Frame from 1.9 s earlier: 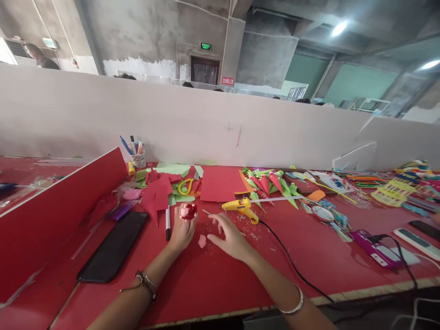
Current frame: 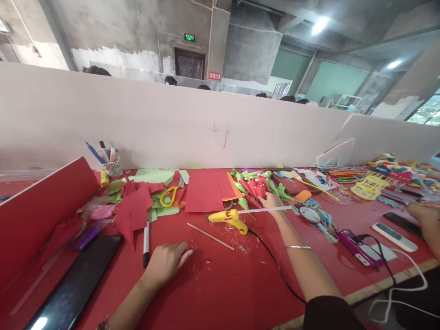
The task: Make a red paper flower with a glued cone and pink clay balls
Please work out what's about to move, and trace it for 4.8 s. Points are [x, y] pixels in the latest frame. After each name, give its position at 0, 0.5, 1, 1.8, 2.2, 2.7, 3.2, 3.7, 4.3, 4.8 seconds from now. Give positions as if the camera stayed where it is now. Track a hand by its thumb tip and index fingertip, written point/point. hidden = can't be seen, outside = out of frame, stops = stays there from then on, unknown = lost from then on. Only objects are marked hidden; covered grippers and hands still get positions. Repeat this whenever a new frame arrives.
red paper sheet: [204, 191] [204, 191] [204, 191] [199, 191] [183, 230] [200, 282] [192, 281] [185, 281] [176, 264] [187, 259]
left hand: [188, 250]/[183, 258] [186, 244]/[181, 261] [182, 240]/[181, 251] [172, 237]/[176, 232] [165, 234]/[173, 228] [161, 235]/[165, 226] [173, 306]/[181, 285] [161, 296]/[148, 317] [153, 271]/[156, 270] [164, 281]/[169, 267]
right hand: [259, 194]/[261, 192] [282, 199]/[286, 195] [279, 186]/[274, 178] [191, 190]/[193, 183] [198, 272]/[188, 266] [240, 303]/[209, 294] [195, 273]/[201, 273] [181, 266]/[185, 262] [196, 245]/[202, 221] [193, 259]/[193, 250]

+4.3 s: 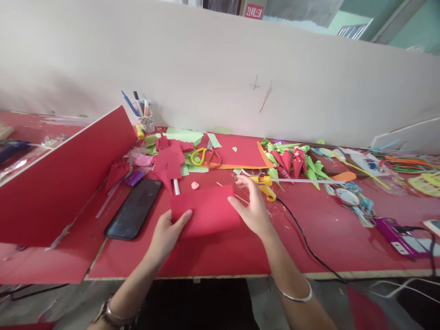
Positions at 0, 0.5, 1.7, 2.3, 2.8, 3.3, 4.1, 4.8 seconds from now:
red paper sheet: [208, 210] [218, 209] [221, 220] [220, 222] [221, 226] [213, 232] [211, 239] [220, 216]
left hand: [192, 210]/[192, 211] [202, 220]/[203, 211] [216, 236]/[205, 262] [218, 248]/[209, 258] [217, 245]/[205, 260] [200, 246]/[181, 258] [202, 217]/[198, 221] [198, 207]/[194, 223]
right hand: [231, 198]/[237, 179] [228, 208]/[225, 202] [229, 216]/[226, 215] [226, 218]/[225, 220] [235, 210]/[230, 213] [241, 204]/[233, 200] [232, 211]/[241, 228] [231, 211]/[223, 208]

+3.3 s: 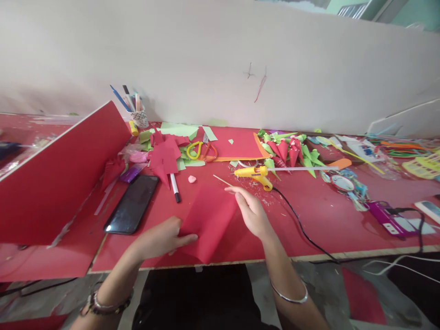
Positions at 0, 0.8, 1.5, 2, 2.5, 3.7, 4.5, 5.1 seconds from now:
red paper sheet: [210, 223] [208, 229] [216, 207] [216, 211] [217, 216] [218, 221] [220, 233] [217, 220]
left hand: [198, 236]/[180, 249] [199, 209]/[195, 214] [193, 200]/[190, 215] [195, 202]/[193, 215] [202, 208]/[199, 218] [216, 223]/[218, 233] [213, 225]/[211, 236] [197, 210]/[200, 204]
right hand: [236, 195]/[228, 191] [227, 201]/[236, 217] [227, 202]/[218, 199] [233, 201]/[222, 199] [239, 199]/[232, 193] [242, 198]/[233, 203] [227, 205]/[222, 197] [235, 196]/[233, 205]

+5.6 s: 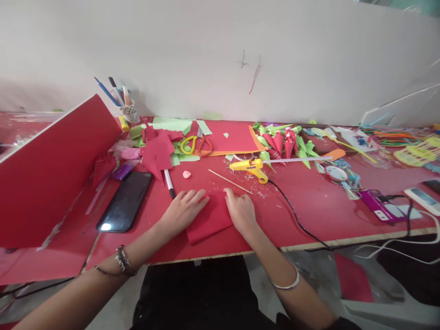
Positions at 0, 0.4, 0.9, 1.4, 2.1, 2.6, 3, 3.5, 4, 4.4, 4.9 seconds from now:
red paper sheet: [210, 216] [214, 218] [206, 219] [206, 223] [212, 223] [215, 231] [208, 236] [214, 212] [208, 213] stops
tiny pink clay bit: hidden hidden hidden hidden hidden hidden [221, 231] [237, 213] [229, 196] [230, 193] [231, 189]
left hand: [197, 206]/[212, 201] [197, 227]/[220, 230] [166, 250]/[200, 248] [164, 260]/[198, 252] [197, 247]/[199, 217] [204, 219]/[208, 214] [211, 209]/[200, 217] [180, 195]/[180, 187] [190, 194]/[175, 206] [186, 197]/[171, 208] [183, 199]/[170, 212]
right hand: [229, 198]/[225, 191] [229, 197]/[224, 191] [227, 202]/[220, 195] [224, 248]/[212, 237] [235, 229]/[228, 209] [223, 214]/[220, 211] [215, 213]/[229, 222] [232, 199]/[248, 208] [227, 201]/[231, 170] [229, 193]/[231, 169] [234, 191]/[225, 188]

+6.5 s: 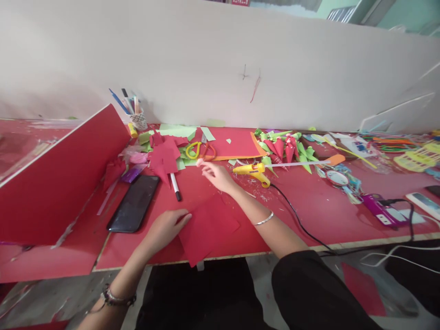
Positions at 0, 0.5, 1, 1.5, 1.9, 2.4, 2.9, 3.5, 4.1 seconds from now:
pink clay lump: [200, 162] [230, 167] [230, 167] [230, 166] [227, 160] [208, 161] [201, 167] [190, 176] [190, 176]
red paper sheet: [208, 229] [208, 232] [231, 239] [263, 231] [262, 231] [262, 231] [262, 231] [230, 233] [220, 230]
left hand: [191, 215]/[186, 225] [193, 215]/[186, 226] [203, 205]/[202, 210] [223, 169]/[235, 167] [227, 164]/[228, 163] [206, 158]/[211, 156] [195, 171]/[198, 173] [226, 208]/[219, 218] [212, 208]/[209, 213]
right hand: [204, 173]/[197, 173] [205, 189]/[202, 190] [228, 212]/[227, 218] [264, 211]/[259, 213] [264, 210]/[259, 213] [264, 210]/[260, 212] [264, 210]/[260, 212] [234, 206]/[233, 213] [228, 208]/[227, 211]

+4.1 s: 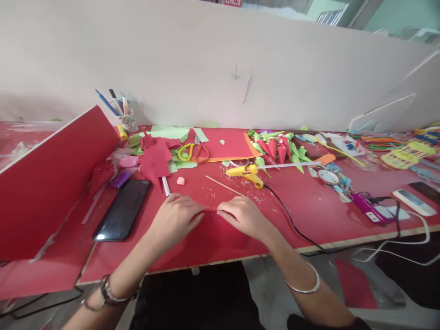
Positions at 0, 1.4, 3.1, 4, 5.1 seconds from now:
red paper sheet: [213, 235] [205, 224] [205, 242] [211, 229] [219, 235]
left hand: [204, 213]/[201, 218] [209, 225]/[206, 223] unknown
right hand: [220, 212]/[220, 215] [197, 241]/[205, 218] [204, 239]/[200, 229] [235, 200]/[235, 211] [245, 214]/[247, 222]

